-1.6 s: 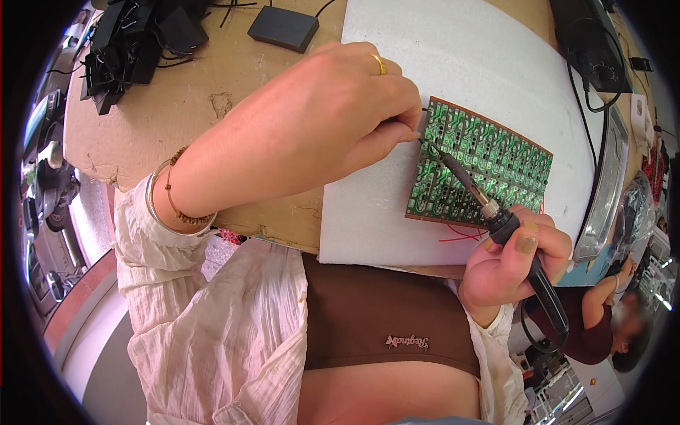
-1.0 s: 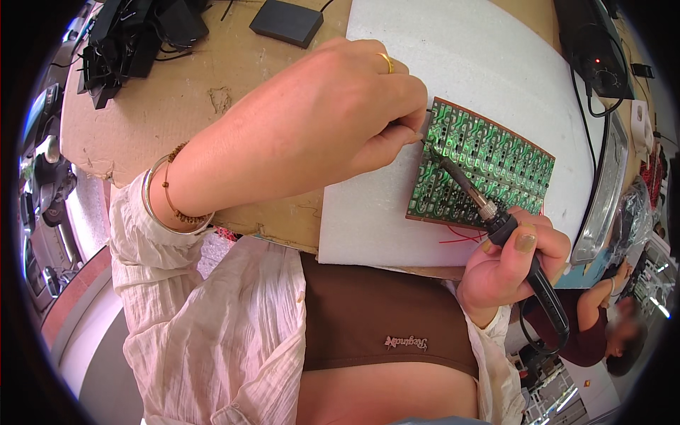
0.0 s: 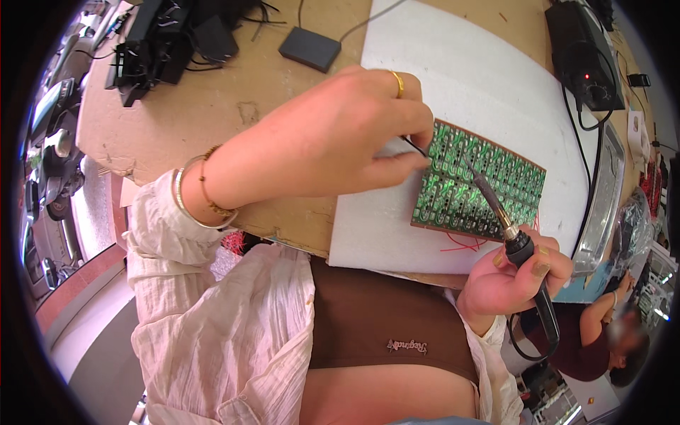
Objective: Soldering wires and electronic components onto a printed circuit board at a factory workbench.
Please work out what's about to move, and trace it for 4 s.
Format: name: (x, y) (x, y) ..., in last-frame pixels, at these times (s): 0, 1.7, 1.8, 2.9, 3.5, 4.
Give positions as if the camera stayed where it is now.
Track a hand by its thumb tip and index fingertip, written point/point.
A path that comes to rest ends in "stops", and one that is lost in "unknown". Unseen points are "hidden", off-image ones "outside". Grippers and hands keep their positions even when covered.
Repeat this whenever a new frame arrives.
black-handled soldering iron: (518, 248) (507, 214) stops
left hand: (406, 155)/(415, 139) (402, 124)/(416, 122) (401, 124)/(416, 122) (406, 130)/(422, 123) (401, 129)/(419, 122) (396, 129)/(419, 122)
right hand: (541, 261)/(538, 251) (511, 224)/(529, 221) (509, 224)/(529, 222) (519, 226)/(530, 221) (523, 226)/(533, 219) (528, 224)/(534, 219)

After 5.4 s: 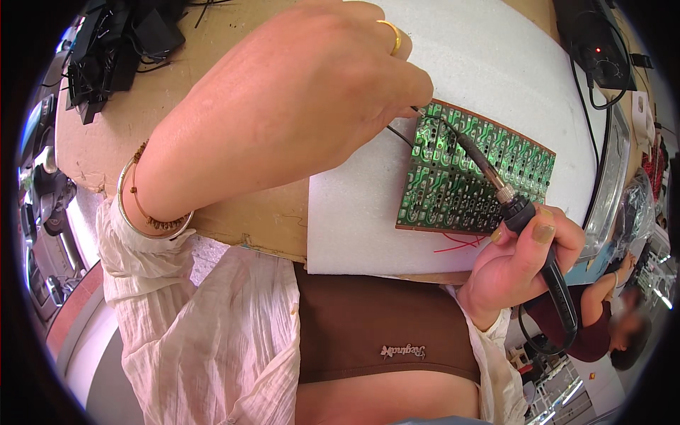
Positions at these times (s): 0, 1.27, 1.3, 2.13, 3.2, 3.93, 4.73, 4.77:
black-handled soldering iron: (517, 212) (520, 210) (521, 211) (533, 229) (511, 240) stops
left hand: (380, 107)/(399, 101) (382, 102)/(394, 101) (386, 101)/(397, 101) (381, 100)/(404, 85) (400, 147)/(413, 139) (384, 138)/(399, 138) unknown
right hand: (539, 228)/(543, 214) (543, 229)/(548, 211) (545, 230)/(549, 211) (551, 257)/(558, 231) (520, 253)/(534, 242) (515, 241)/(531, 237) (524, 242)/(533, 237) (526, 243)/(534, 238)

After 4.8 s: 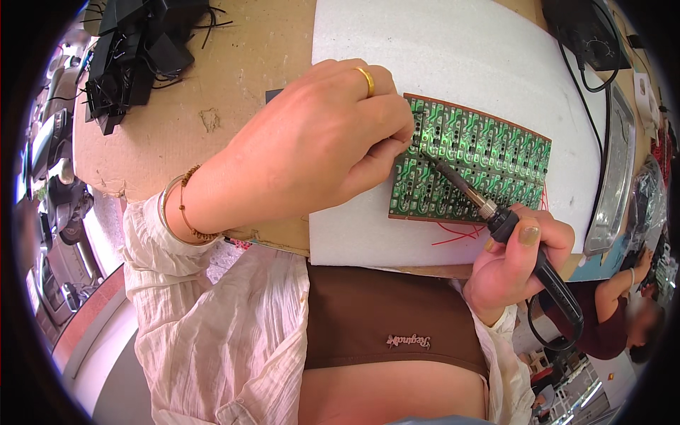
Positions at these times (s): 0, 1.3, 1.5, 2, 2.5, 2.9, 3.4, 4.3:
black-handled soldering iron: (503, 224) (514, 233) (514, 232) (515, 233) (511, 233) (533, 250) (499, 261) (474, 259)
black box capacitor with wires: hidden hidden hidden (168, 24) (146, 13) hidden hidden hidden
right hand: (520, 229)/(531, 226) (533, 241)/(531, 233) (532, 240)/(530, 232) (530, 239)/(531, 231) (531, 238)/(531, 232) (554, 258)/(552, 248) (507, 282)/(524, 262) (478, 274)/(494, 269)

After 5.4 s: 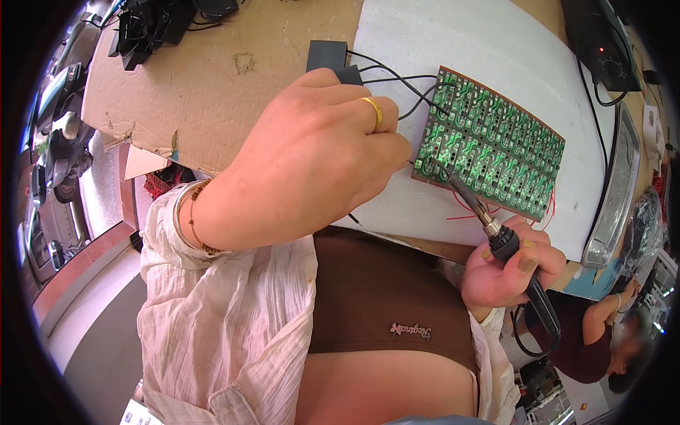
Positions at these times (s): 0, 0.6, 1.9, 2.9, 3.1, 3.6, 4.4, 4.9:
black-handled soldering iron: (503, 243) (506, 242) (505, 221) (496, 211) (496, 213) (510, 226) (508, 225) (519, 231)
left hand: (379, 162)/(386, 157) (374, 213)/(376, 161) (384, 134)/(401, 128) (380, 137)/(401, 130) (379, 137)/(401, 129) (379, 135)/(398, 130) outside (395, 4)/outside
right hand: (518, 260)/(527, 248) (523, 257)/(532, 242) (521, 234)/(532, 225) (505, 214)/(523, 214) (507, 218)/(523, 216) (527, 239)/(535, 231) (526, 237)/(525, 231) (531, 245)/(538, 235)

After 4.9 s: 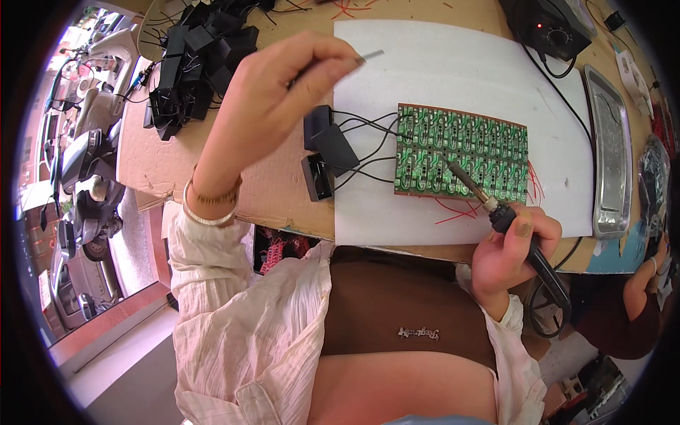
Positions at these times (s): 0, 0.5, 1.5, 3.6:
black-handled soldering iron: (501, 218) (517, 176) (493, 167) (498, 173)
left hand: (344, 74)/(348, 64) (411, 110)/(404, 104) (406, 115)/(400, 111) (395, 114)/(398, 110)
right hand: (513, 225)/(524, 217) (525, 175)/(539, 177) (501, 166)/(515, 171) (501, 178)/(519, 179)

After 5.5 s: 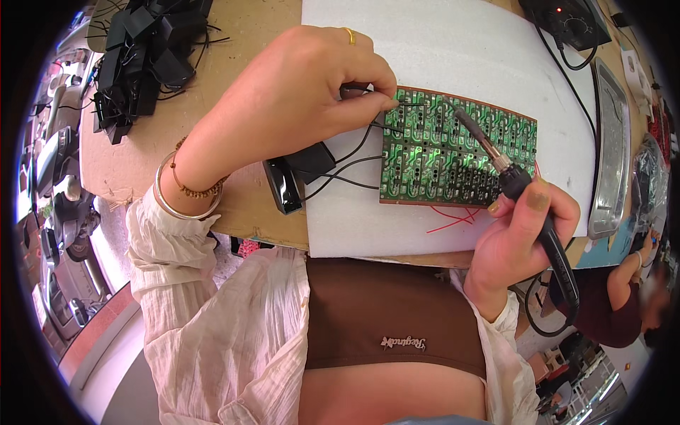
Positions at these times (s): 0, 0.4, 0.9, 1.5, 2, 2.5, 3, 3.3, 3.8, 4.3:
black-handled soldering iron: (514, 181) (531, 197) (537, 198) (538, 200) (538, 200) (526, 203) (499, 205) stops
black box capacitor with wires: (354, 90) (353, 90) (353, 91) (307, 81) (306, 89) hidden hidden hidden hidden hidden
left hand: (381, 96)/(382, 92) (380, 98)/(381, 92) (378, 101)/(379, 94) (355, 94)/(363, 63) (333, 37)/(352, 38) (389, 126)/(388, 120) (388, 132)/(391, 128) (390, 129)/(392, 126) (382, 131)/(393, 129) (381, 127)/(388, 123)
right hand: (525, 191)/(537, 184) (542, 213)/(553, 197) (546, 235)/(556, 199) (554, 234)/(556, 201) (555, 232)/(554, 200) (536, 233)/(546, 204) (510, 214)/(526, 214) (512, 213)/(525, 214) (517, 215)/(525, 213) (523, 212)/(528, 211)

